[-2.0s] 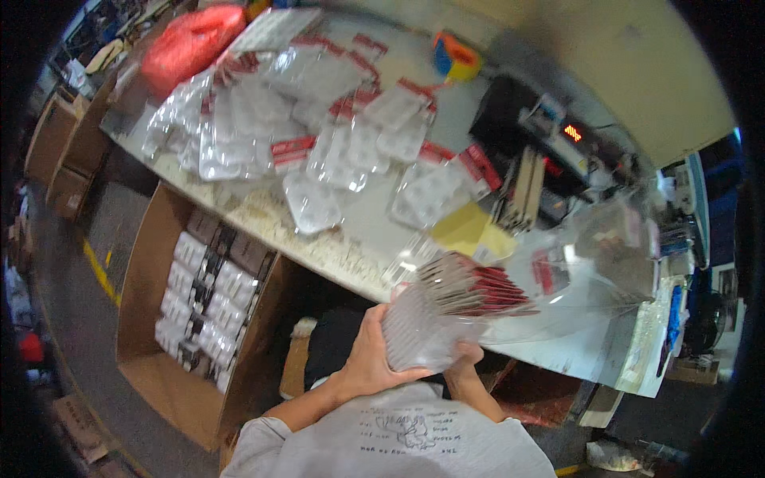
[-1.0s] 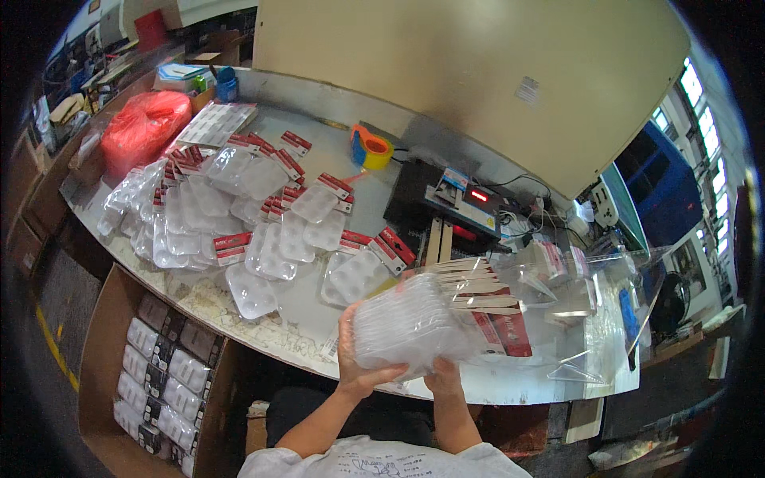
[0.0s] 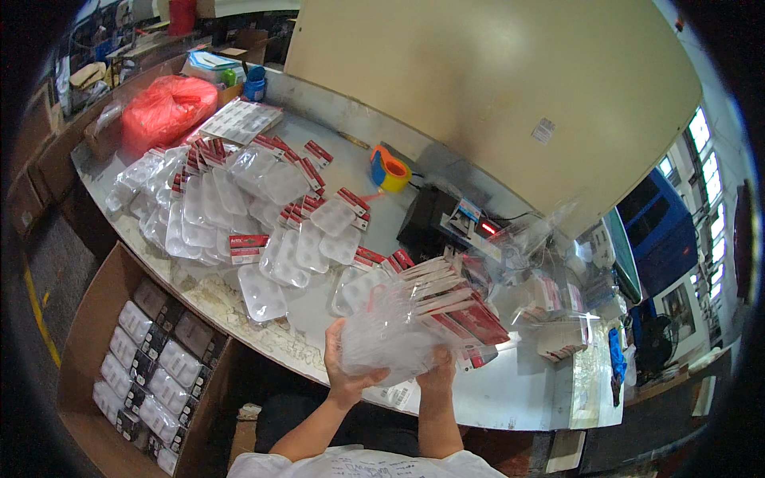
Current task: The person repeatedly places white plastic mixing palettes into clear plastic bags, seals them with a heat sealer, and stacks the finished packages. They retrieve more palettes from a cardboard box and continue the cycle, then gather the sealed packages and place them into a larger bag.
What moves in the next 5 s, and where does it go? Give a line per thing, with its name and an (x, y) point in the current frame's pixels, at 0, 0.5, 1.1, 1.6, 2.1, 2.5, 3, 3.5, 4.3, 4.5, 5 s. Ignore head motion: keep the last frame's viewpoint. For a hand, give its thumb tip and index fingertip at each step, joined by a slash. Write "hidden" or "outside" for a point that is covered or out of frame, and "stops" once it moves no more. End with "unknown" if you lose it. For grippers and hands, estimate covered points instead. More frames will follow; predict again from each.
stack of packaged white palettes with red header cards: (412, 323) (415, 329) (403, 331) (405, 320) (358, 346) (351, 364) (297, 335) (311, 331) (312, 330) (305, 332) (311, 333)
large clear plastic bag: (496, 281) (476, 296) (416, 313) (403, 320) (346, 355) (334, 370) (301, 349) (314, 347) (314, 347) (308, 349) (314, 349)
left hand: (379, 368)/(349, 320) (389, 372)/(352, 322) (369, 376)/(339, 329) (377, 373)/(337, 323) (354, 389)/(304, 342) (344, 399)/(308, 353) (302, 374)/(305, 365) (299, 415)/(286, 410) (295, 412)/(290, 414) (289, 412)/(284, 411) (293, 415)/(302, 414)
right hand: (426, 355)/(421, 324) (417, 363)/(417, 334) (387, 362)/(390, 339) (385, 359)/(384, 340) (353, 380)/(337, 370) (346, 362)/(362, 325) (371, 388)/(378, 370) (323, 428)/(329, 419) (309, 428)/(311, 407) (434, 453)/(441, 439) (377, 411)/(363, 407)

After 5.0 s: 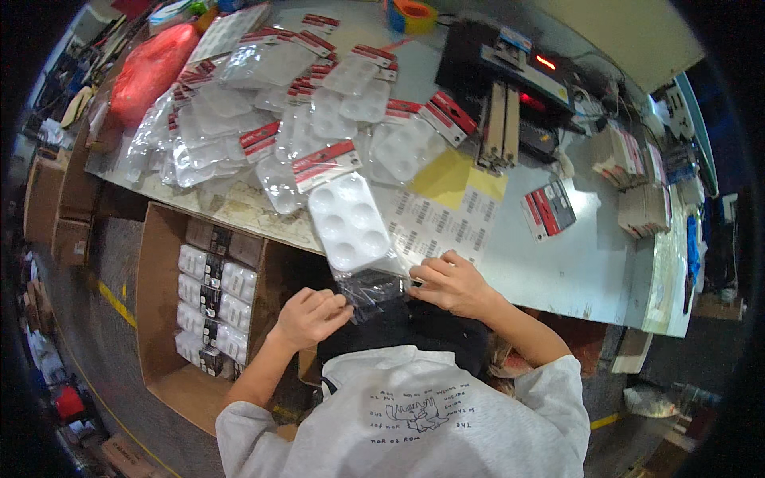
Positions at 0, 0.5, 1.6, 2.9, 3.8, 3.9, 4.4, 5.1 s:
stack of packaged white palettes with red header cards: (343, 213) (335, 289) (371, 324) (335, 188) stops
large clear plastic bag: (350, 231) (322, 294) (371, 326) (339, 190) stops
yellow-backed sheet of barcode labels: (448, 213) (448, 213) (448, 213) (438, 254) (448, 256) (448, 256) (449, 253) (475, 251)
white barcode sticker: hidden hidden hidden (475, 267) (491, 272) (490, 274) (491, 271) (502, 232)
left hand: (340, 312)/(347, 309) (229, 314)/(234, 310) (347, 340)/(331, 312) (415, 288)/(433, 276) (451, 244)/(465, 241) (453, 245)/(467, 242) (470, 294)/(480, 294) (466, 257)/(471, 226)
right hand: (434, 296)/(416, 292) (459, 278)/(463, 278) (404, 310)/(400, 296) (480, 258)/(482, 244) (489, 259)/(494, 241) (489, 260)/(494, 243) (492, 251)/(495, 244) (513, 226)/(517, 222)

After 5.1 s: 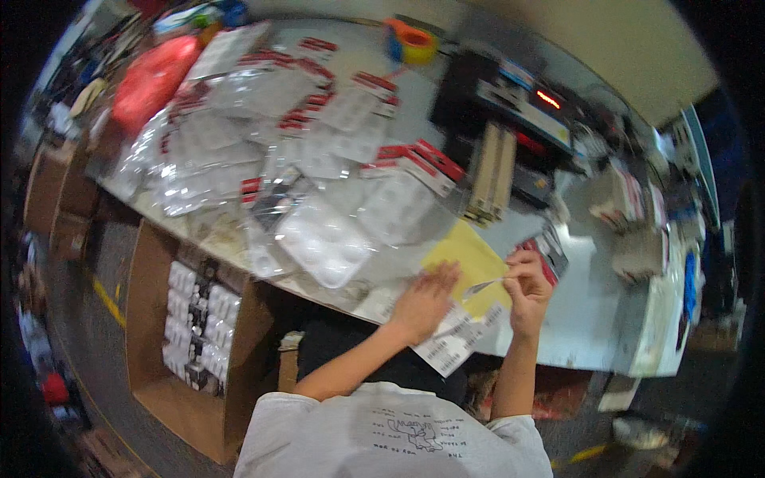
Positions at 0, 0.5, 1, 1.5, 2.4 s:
stack of packaged white palettes with red header cards: (313, 233) (309, 224) (314, 229) (200, 280) (239, 381)
large clear plastic bag: (317, 235) (308, 224) (314, 229) (200, 280) (239, 381)
white barcode sticker: (483, 287) (329, 248) (332, 242) hidden hidden
left hand: (447, 305)/(455, 273) (333, 295)/(309, 258) (314, 283)/(295, 258) (239, 348)/(205, 316) (235, 392)/(240, 387)
right hand: (495, 281)/(500, 277) (337, 226)/(343, 226) (371, 204)/(377, 193) (288, 355)/(252, 341) (332, 324)/(310, 312)

